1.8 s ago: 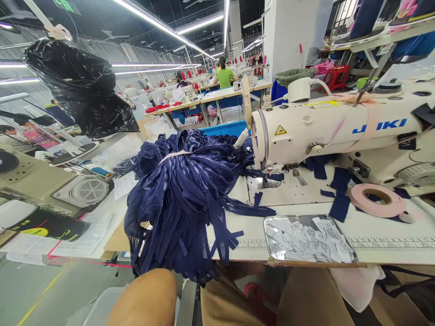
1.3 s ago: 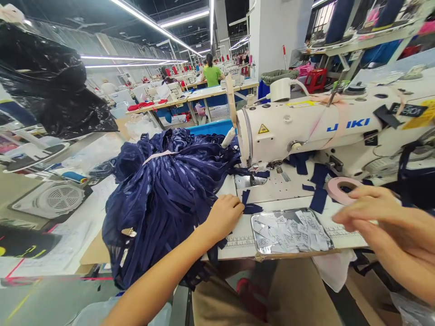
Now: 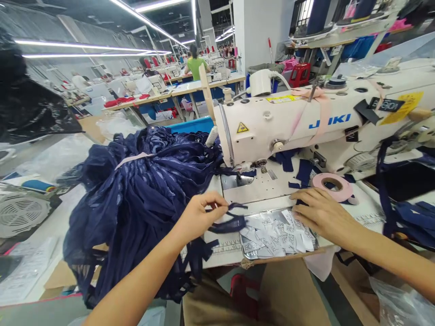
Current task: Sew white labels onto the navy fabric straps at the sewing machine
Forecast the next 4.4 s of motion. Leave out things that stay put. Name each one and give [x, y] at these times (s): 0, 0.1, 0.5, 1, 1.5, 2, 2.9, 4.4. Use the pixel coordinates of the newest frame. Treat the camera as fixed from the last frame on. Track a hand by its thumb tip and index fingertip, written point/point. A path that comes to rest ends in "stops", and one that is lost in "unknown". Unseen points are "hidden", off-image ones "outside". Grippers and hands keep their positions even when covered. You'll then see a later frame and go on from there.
navy fabric strap: [228, 207] [219, 192] [240, 185] [239, 190] [239, 191] [240, 190] [242, 184] [245, 192]
white printed label: hidden hidden [296, 222] [231, 210] [232, 200] [232, 198] [244, 180] hidden
left hand: [225, 208]/[226, 213] [213, 190]/[214, 195] [241, 191]/[244, 190] [240, 194]/[237, 198] [238, 197]/[235, 200] [236, 198]/[234, 199] [239, 191]/[236, 195] [237, 195]/[234, 199]
right hand: [296, 214]/[295, 216] [295, 213]/[293, 217] [303, 212]/[304, 215] [241, 200]/[244, 203] [234, 192]/[241, 195] [232, 192]/[239, 190] [277, 161]/[271, 163] [244, 186]/[245, 192]

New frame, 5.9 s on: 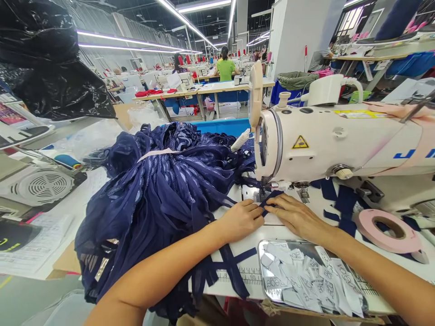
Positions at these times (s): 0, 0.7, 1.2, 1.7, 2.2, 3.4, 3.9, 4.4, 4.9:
navy fabric strap: [263, 209] [264, 200] [264, 196] [264, 193] [264, 192] [262, 192] [255, 197] [260, 195] [258, 194]
left hand: [261, 220]/[258, 221] [268, 214]/[266, 213] [269, 211]/[267, 211] [268, 208]/[268, 207] [267, 205]/[267, 204] [262, 203]/[258, 206] [248, 207]/[250, 200] [251, 204]/[256, 198] [245, 191]/[252, 187]
right hand: [276, 213]/[261, 211] [281, 205]/[266, 201] [279, 203]/[266, 199] [281, 199]/[266, 195] [279, 198]/[264, 193] [273, 204]/[264, 202] [275, 207]/[263, 204] [274, 204]/[263, 202] [273, 203]/[264, 200]

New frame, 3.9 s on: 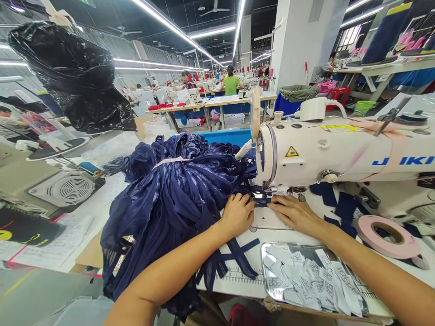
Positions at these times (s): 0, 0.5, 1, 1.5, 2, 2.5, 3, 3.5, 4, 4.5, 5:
left hand: [252, 211]/[254, 204] [255, 207]/[259, 202] [249, 195]/[256, 192] [253, 190]/[254, 191] [264, 203]/[261, 204] [263, 205]/[262, 206] [257, 212]/[265, 207] [254, 212]/[264, 205] [256, 206]/[262, 199] [257, 199]/[259, 193] [256, 198]/[260, 194]
right hand: [277, 211]/[266, 208] [277, 208]/[266, 206] [276, 207]/[267, 205] [277, 207]/[268, 205] [277, 206]/[267, 204] [277, 207]/[267, 207] [278, 209]/[268, 205] [274, 209]/[266, 203] [275, 206]/[269, 197] [289, 213]/[281, 211] [285, 211]/[280, 214]

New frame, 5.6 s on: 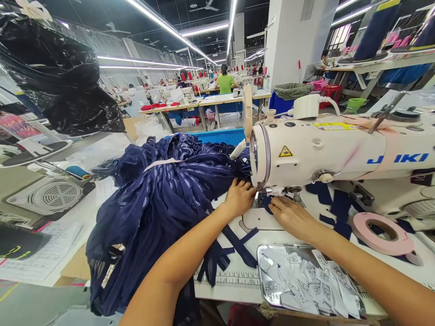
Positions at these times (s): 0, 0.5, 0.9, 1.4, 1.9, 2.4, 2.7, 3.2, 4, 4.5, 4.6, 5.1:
navy fabric strap: hidden hidden [245, 258] [262, 228] [274, 228] [259, 221] [277, 227] [263, 211] [265, 214] [257, 222] [257, 223] [259, 215]
white printed label: hidden hidden hidden hidden hidden hidden hidden hidden [333, 242] [264, 225] [265, 222] [263, 220]
left hand: [253, 196]/[255, 192] [252, 195]/[253, 192] [232, 242]/[233, 243] [244, 230]/[245, 232] [264, 225]/[266, 218] [235, 210]/[233, 215] [270, 226]/[268, 230] [266, 211]/[261, 214] [274, 219]/[270, 220] [270, 220]/[265, 226] [268, 218]/[265, 226] [270, 220]/[267, 221]
right hand: [279, 211]/[272, 211] [285, 204]/[273, 202] [277, 220]/[268, 213] [288, 224]/[282, 228] [301, 235]/[301, 244] [318, 227]/[318, 235] [349, 236]/[350, 243] [349, 267]/[346, 269] [345, 232]/[346, 233] [268, 215]/[272, 218] [269, 212]/[274, 215] [267, 212]/[270, 207]

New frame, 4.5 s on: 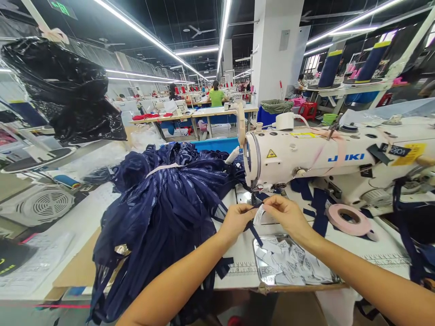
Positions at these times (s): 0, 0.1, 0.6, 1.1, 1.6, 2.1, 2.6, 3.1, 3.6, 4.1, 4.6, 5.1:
navy fabric strap: [253, 213] [253, 214] [254, 208] [257, 207] [263, 202] [256, 211] [250, 212] [252, 212] [256, 212] [257, 214] [258, 209] [259, 203]
white printed label: [259, 216] [259, 213] [258, 211] [261, 212] [258, 209] [256, 207] hidden hidden hidden hidden hidden hidden
small navy fabric piece: hidden hidden hidden hidden hidden [271, 217] [265, 215] [262, 215] [262, 211] [264, 210] [261, 199] hidden
left hand: [264, 209]/[260, 216] [262, 207]/[260, 217] [263, 210]/[261, 213] [268, 212]/[264, 214] [260, 206]/[257, 211] [254, 216]/[250, 220] [248, 217]/[245, 221] [249, 215]/[245, 220] [252, 215]/[250, 221] [254, 218]/[251, 221] [254, 221]/[256, 221] [258, 216]/[261, 215]
right hand: [261, 206]/[265, 209] [262, 204]/[267, 207] [261, 204]/[263, 201] [265, 204]/[262, 203] [308, 195]/[305, 198] [293, 212]/[278, 215] [264, 217]/[265, 216] [263, 209]/[264, 216] [260, 208]/[264, 214] [263, 217]/[256, 216] [271, 210]/[258, 208] [274, 207]/[258, 203]

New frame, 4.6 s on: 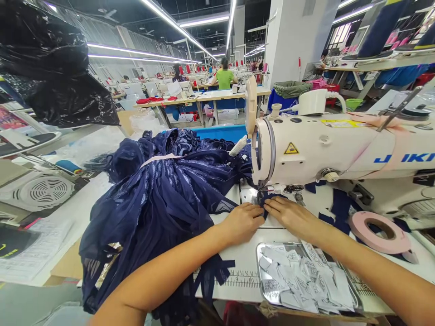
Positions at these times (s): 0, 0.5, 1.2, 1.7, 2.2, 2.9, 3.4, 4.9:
navy fabric strap: [264, 210] [265, 203] [263, 197] [261, 205] [261, 196] [253, 199] [261, 199] [257, 195]
left hand: [258, 224]/[261, 224] [263, 218]/[267, 216] [264, 212]/[267, 211] [249, 211]/[253, 209] [257, 205]/[258, 206] [234, 195]/[241, 192] [249, 211]/[260, 207] [250, 199]/[253, 192]
right hand: [280, 212]/[264, 208] [282, 208]/[264, 202] [280, 203]/[263, 198] [275, 205]/[265, 200] [270, 208]/[261, 206] [272, 211]/[264, 210] [273, 211]/[263, 209] [277, 213]/[275, 210]

